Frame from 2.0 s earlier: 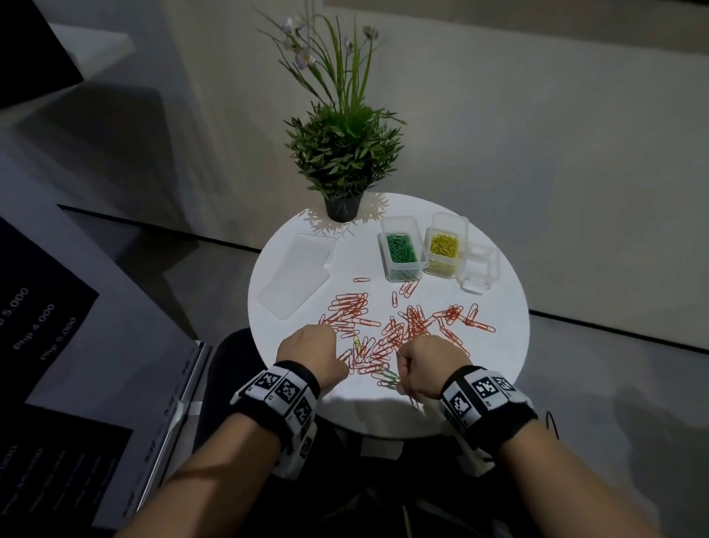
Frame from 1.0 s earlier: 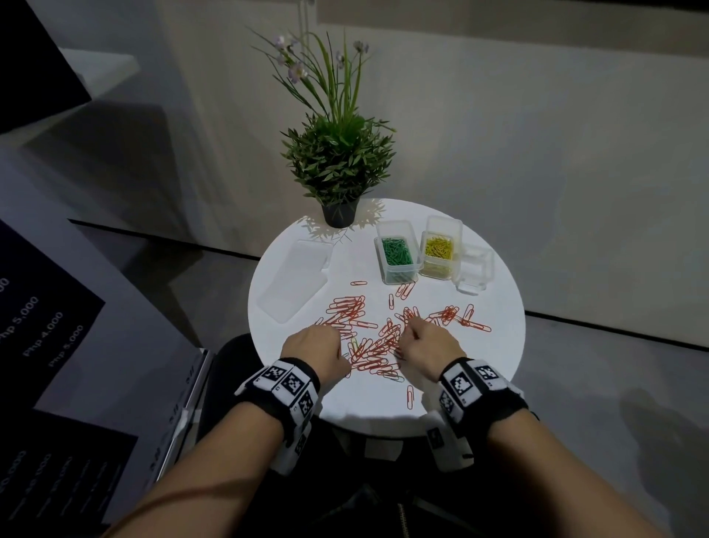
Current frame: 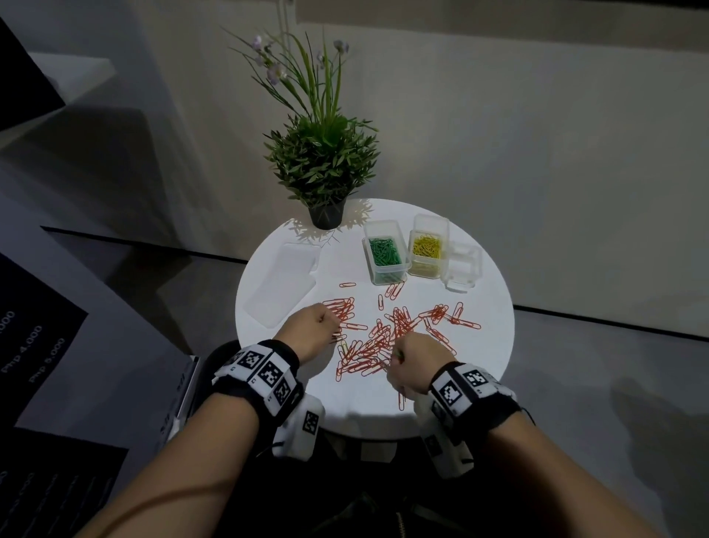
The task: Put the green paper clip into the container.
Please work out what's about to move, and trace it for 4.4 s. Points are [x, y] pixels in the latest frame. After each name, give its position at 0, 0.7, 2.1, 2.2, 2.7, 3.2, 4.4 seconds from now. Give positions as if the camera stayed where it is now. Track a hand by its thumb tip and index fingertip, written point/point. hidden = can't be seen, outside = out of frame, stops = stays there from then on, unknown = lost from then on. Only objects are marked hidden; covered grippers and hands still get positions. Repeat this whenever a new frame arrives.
bunch of red paper clips: [371, 339] [371, 339] [371, 339] [371, 339] [366, 318] [366, 321] [389, 324]
left hand: [333, 318]/[339, 326] [376, 243]/[387, 229] [343, 336]/[343, 344] [339, 337]/[343, 343] [296, 342]/[298, 331] [299, 340]/[309, 341] [361, 306]/[364, 288]
right hand: [402, 371]/[400, 378] [400, 227]/[395, 230] [424, 343]/[416, 334] [415, 342]/[403, 337] [352, 338]/[347, 337] [352, 354]/[350, 333] [436, 326]/[425, 315]

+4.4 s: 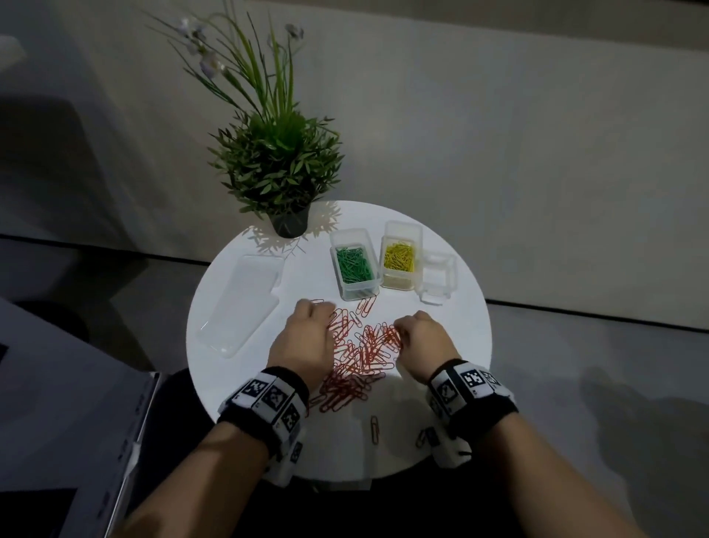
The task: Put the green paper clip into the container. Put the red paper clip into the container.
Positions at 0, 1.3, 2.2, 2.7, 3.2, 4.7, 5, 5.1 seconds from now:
bunch of red paper clips: [359, 355] [353, 355] [348, 353] [347, 349] [346, 350] [337, 359] [336, 345] [341, 343]
left hand: [329, 329]/[332, 307] [365, 398]/[343, 390] [314, 350]/[304, 330] [325, 347]/[320, 323] [318, 357]/[321, 328] [341, 396]/[317, 343] [336, 358]/[325, 332] [337, 350]/[330, 334]
right hand: [411, 344]/[399, 331] [392, 394]/[401, 386] [408, 348]/[391, 335] [383, 336]/[363, 315] [377, 344]/[357, 319] [370, 389]/[338, 305] [350, 351]/[340, 329] [353, 346]/[347, 334]

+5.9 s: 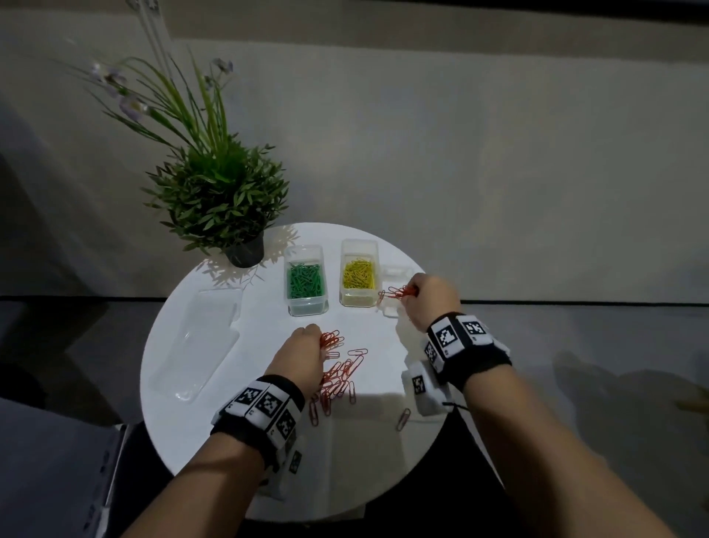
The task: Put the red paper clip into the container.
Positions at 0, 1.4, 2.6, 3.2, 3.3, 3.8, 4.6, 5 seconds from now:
bunch of red paper clips: [399, 293] [407, 332] [387, 326] stops
small clear container: [397, 288] [408, 339] [390, 327] stops
left hand: [322, 343]/[318, 342] [379, 325]/[396, 315] [323, 418]/[313, 406] [284, 380]/[292, 368] [297, 372]/[307, 354] [329, 382]/[326, 360] [339, 407]/[313, 369] [320, 392]/[309, 371]
right hand: [409, 296]/[405, 294] [432, 331]/[422, 316] [383, 415]/[385, 410] [392, 340]/[392, 342] [388, 337]/[388, 340] [346, 371]/[335, 357] [335, 395]/[312, 345] [329, 384]/[312, 367]

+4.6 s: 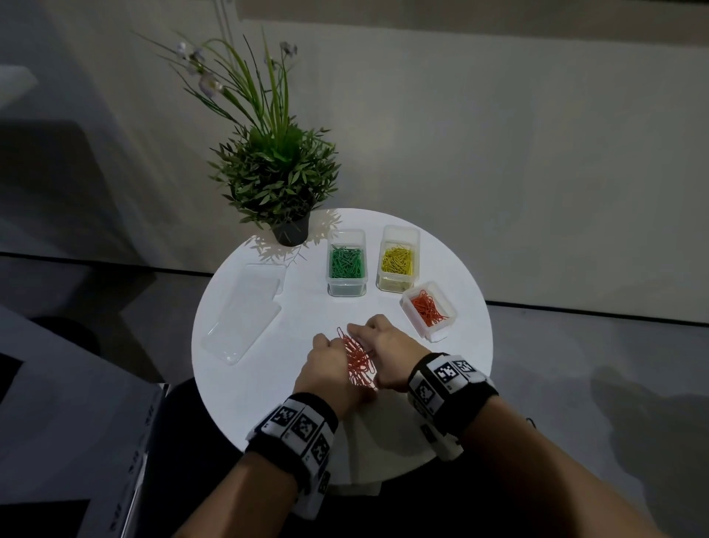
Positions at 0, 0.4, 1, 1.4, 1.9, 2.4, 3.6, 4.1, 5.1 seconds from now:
left hand: [372, 385]/[349, 347] [354, 369]/[345, 348] [353, 358]/[350, 350] [352, 352]/[349, 350] [351, 339]/[351, 343] [431, 298]/[438, 291] [347, 368]/[349, 349] [345, 355]/[355, 337] [346, 359]/[346, 356]
right hand: [369, 374]/[349, 325] [363, 363]/[347, 346] [373, 351]/[366, 343] [384, 331]/[380, 326] [434, 292]/[433, 290] [463, 309]/[462, 305] [369, 356]/[362, 344] [366, 354]/[363, 340] [396, 349]/[394, 347]

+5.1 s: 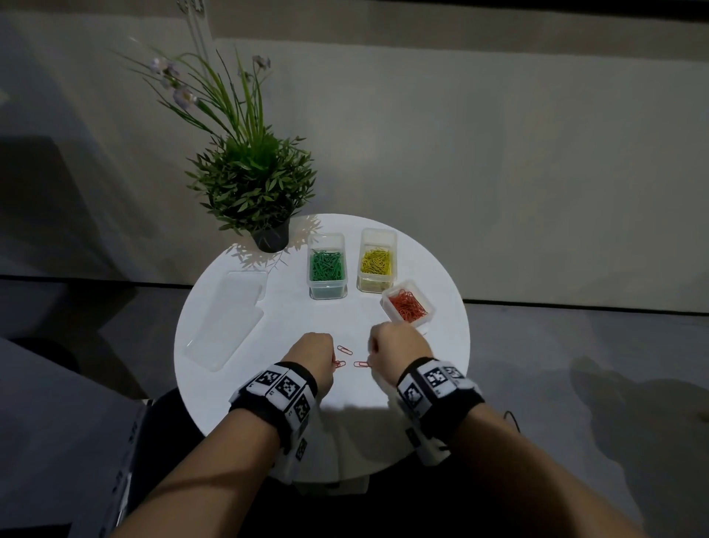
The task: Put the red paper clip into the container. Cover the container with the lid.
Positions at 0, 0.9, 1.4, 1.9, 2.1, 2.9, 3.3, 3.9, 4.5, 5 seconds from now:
bunch of red paper clips: [407, 306] [407, 306] [407, 306] [407, 306] [410, 308] [404, 302] [359, 340] [361, 339] [357, 343] [365, 341]
small clear container: [408, 306] [408, 306] [408, 306] [412, 310] [411, 311] [405, 303] [365, 338] [360, 340] [360, 343] [367, 342]
small clear lid: [244, 287] [244, 287] [244, 287] [244, 287] [244, 287] [244, 287] [244, 287] [283, 282] [267, 286] [366, 334]
left hand: [330, 360]/[330, 357] [288, 357]/[294, 356] [302, 348]/[310, 345] [398, 302]/[410, 290] [391, 299]/[407, 293] [266, 351]/[267, 342] [258, 305]/[222, 290] [283, 284]/[271, 277] [262, 279]/[258, 279] [366, 377]/[358, 345]
right hand: [377, 347]/[376, 345] [353, 351]/[346, 341] [356, 345]/[355, 340] [432, 312]/[419, 304] [425, 324]/[421, 319] [415, 320]/[413, 315] [358, 344]/[356, 342] [379, 343]/[379, 320] [377, 346]/[381, 319] [384, 332]/[385, 340]

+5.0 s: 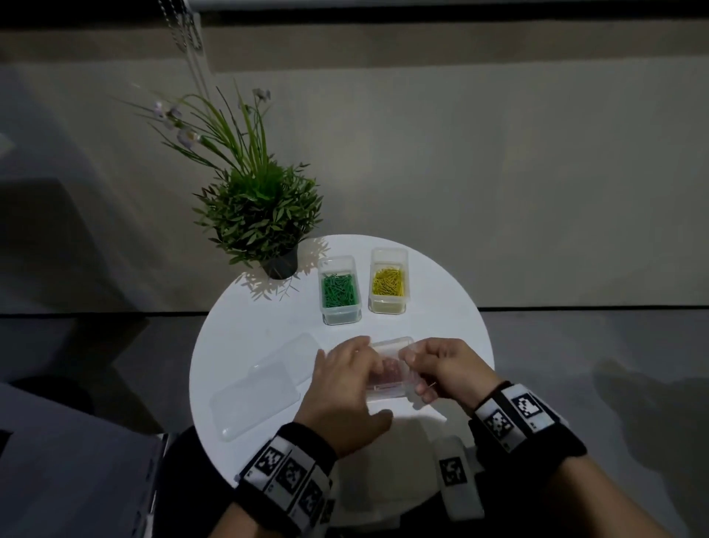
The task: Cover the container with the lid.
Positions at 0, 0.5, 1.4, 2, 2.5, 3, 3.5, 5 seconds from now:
bunch of red paper clips: [387, 372] [382, 375] [379, 374] [381, 384] [379, 386] [381, 382] hidden [445, 314]
small clear container: [389, 372] [383, 376] [381, 379] [382, 388] [380, 388] [382, 386] [424, 348] [444, 316]
small clear lid: [387, 362] [382, 367] [379, 372] [382, 382] [379, 382] [381, 380] [425, 342] [446, 309]
large clear lid: [255, 400] [255, 400] [255, 400] [255, 400] [255, 400] [255, 400] [242, 401] [344, 395]
clear container of yellow clips: [388, 282] [388, 282] [388, 282] [388, 282] [388, 282] [388, 282] [388, 282] [351, 388]
left hand: [391, 409]/[380, 375] [360, 367]/[355, 362] [351, 377]/[341, 400] [359, 378]/[345, 394] [355, 379]/[353, 370] [356, 371]/[349, 386] [315, 378]/[316, 369] [333, 378]/[315, 363]
right hand: [405, 358]/[407, 367] [399, 368]/[405, 359] [400, 372]/[415, 373] [397, 377]/[406, 384] [399, 367]/[408, 382] [409, 374]/[413, 374] [433, 366]/[412, 330] [385, 349]/[395, 358]

